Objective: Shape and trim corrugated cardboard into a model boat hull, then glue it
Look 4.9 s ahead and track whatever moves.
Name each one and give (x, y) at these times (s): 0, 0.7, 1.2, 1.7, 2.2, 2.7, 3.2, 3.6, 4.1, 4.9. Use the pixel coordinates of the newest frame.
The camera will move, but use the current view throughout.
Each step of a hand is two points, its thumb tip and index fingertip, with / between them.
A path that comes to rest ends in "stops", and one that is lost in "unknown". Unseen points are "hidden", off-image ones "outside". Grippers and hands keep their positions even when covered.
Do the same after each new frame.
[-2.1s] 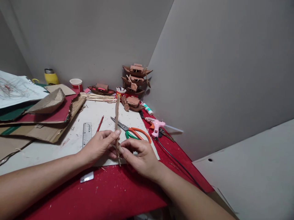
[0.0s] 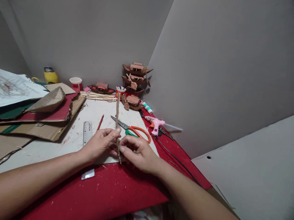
pointed brown cardboard hull piece: (117, 125) (117, 126) (117, 125) (124, 127) (124, 135) (123, 133) (126, 131) (129, 121) (127, 115) (114, 110)
left hand: (123, 129)/(121, 140) (122, 129)/(121, 140) (123, 131)/(121, 139) (122, 133)/(124, 141) (120, 144)/(126, 147) (119, 142)/(126, 141) (115, 145)/(123, 142) (119, 132)/(119, 129) (123, 136)/(128, 135) (119, 139)/(122, 136)
right hand: (120, 148)/(122, 152) (120, 150)/(121, 154) (120, 153)/(123, 156) (120, 146)/(124, 146) (119, 145)/(122, 145) (121, 142)/(122, 143) (125, 141)/(125, 140) (125, 147)/(127, 149) (126, 131)/(126, 139) (119, 142)/(124, 146)

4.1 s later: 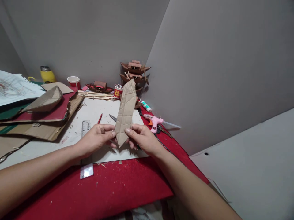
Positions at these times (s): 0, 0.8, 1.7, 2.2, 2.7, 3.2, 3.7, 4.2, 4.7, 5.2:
pointed brown cardboard hull piece: (125, 114) (112, 108) (127, 112) (128, 112) (113, 110) (119, 115) (107, 136) (103, 139) (104, 140) (103, 136)
left hand: (122, 134)/(126, 133) (117, 138)/(121, 134) (115, 143)/(118, 145) (115, 143)/(119, 147) (118, 139)/(119, 138) (117, 135)/(116, 138) (112, 122)/(117, 121) (104, 115)/(116, 124) (104, 119)/(112, 129) (102, 119)/(112, 130)
right hand: (125, 130)/(125, 137) (118, 140)/(123, 144) (119, 142)/(120, 147) (119, 143)/(121, 148) (120, 134)/(123, 128) (121, 133)/(125, 138) (112, 155)/(120, 163) (113, 147)/(120, 153) (102, 166)/(107, 168) (102, 169)/(103, 171)

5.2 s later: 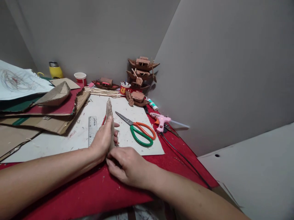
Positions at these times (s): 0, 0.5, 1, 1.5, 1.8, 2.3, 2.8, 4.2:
pointed brown cardboard hull piece: (110, 131) (110, 137) (111, 139) (114, 132) (113, 130) (117, 123) (120, 123) (119, 125)
left hand: (110, 114)/(119, 126) (110, 115)/(117, 125) (119, 118)/(123, 125) (130, 127)/(126, 122) (130, 129)/(126, 122) (129, 132)/(129, 124) (133, 134)/(133, 128) (134, 136)/(131, 130)
right hand: (109, 163)/(110, 166) (118, 149)/(114, 150) (120, 151)/(119, 153) (126, 131)/(127, 140) (126, 131)/(127, 139) (128, 131)/(131, 140) (131, 136)/(135, 143) (130, 135)/(128, 129)

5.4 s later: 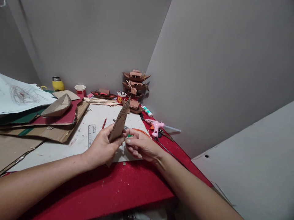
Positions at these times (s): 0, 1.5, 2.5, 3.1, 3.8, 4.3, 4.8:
pointed brown cardboard hull piece: (117, 130) (114, 133) (114, 136) (113, 137) (110, 137) (107, 133) (105, 128)
left hand: (126, 137)/(126, 135) (128, 134)/(126, 134) (128, 137)/(126, 133) (128, 138)/(126, 136) (121, 130)/(118, 131) (116, 124)/(116, 125) (116, 123)/(114, 123)
right hand: (124, 141)/(125, 137) (121, 149)/(122, 141) (124, 140)/(128, 137) (122, 141)/(127, 138) (118, 140)/(121, 139) (117, 115)/(119, 116) (115, 127)/(113, 124)

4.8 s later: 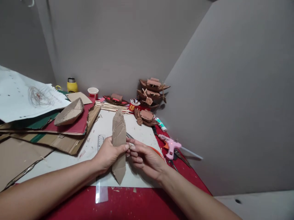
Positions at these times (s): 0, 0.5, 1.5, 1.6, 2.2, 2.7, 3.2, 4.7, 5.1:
pointed brown cardboard hull piece: (119, 147) (122, 145) (125, 148) (124, 148) (125, 150) (124, 165) (130, 168) (132, 159) (132, 161)
left hand: (132, 144)/(128, 141) (135, 149)/(133, 145) (139, 153)/(135, 151) (138, 152)/(134, 150) (138, 154)/(134, 151) (140, 158)/(138, 160) (144, 160)/(143, 162) (141, 156)/(139, 162) (139, 157)/(138, 162)
right hand: (130, 148)/(127, 141) (134, 152)/(130, 146) (136, 157)/(132, 153) (135, 156)/(132, 154) (131, 161)/(131, 157) (142, 142)/(138, 143) (147, 141)/(145, 152) (142, 145)/(141, 152) (140, 151)/(142, 159)

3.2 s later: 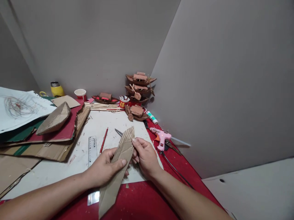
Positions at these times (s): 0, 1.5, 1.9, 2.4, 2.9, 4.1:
pointed brown cardboard hull piece: (118, 168) (119, 159) (120, 160) (120, 158) (121, 157) (124, 152)
left hand: (129, 159)/(131, 160) (127, 155)/(127, 161) (126, 156)/(127, 160) (125, 152)/(127, 161) stops
right hand: (132, 138)/(133, 150) (127, 144)/(128, 150) (128, 149)/(130, 157) (123, 148)/(125, 154) (123, 146)/(125, 151) (128, 143)/(129, 149)

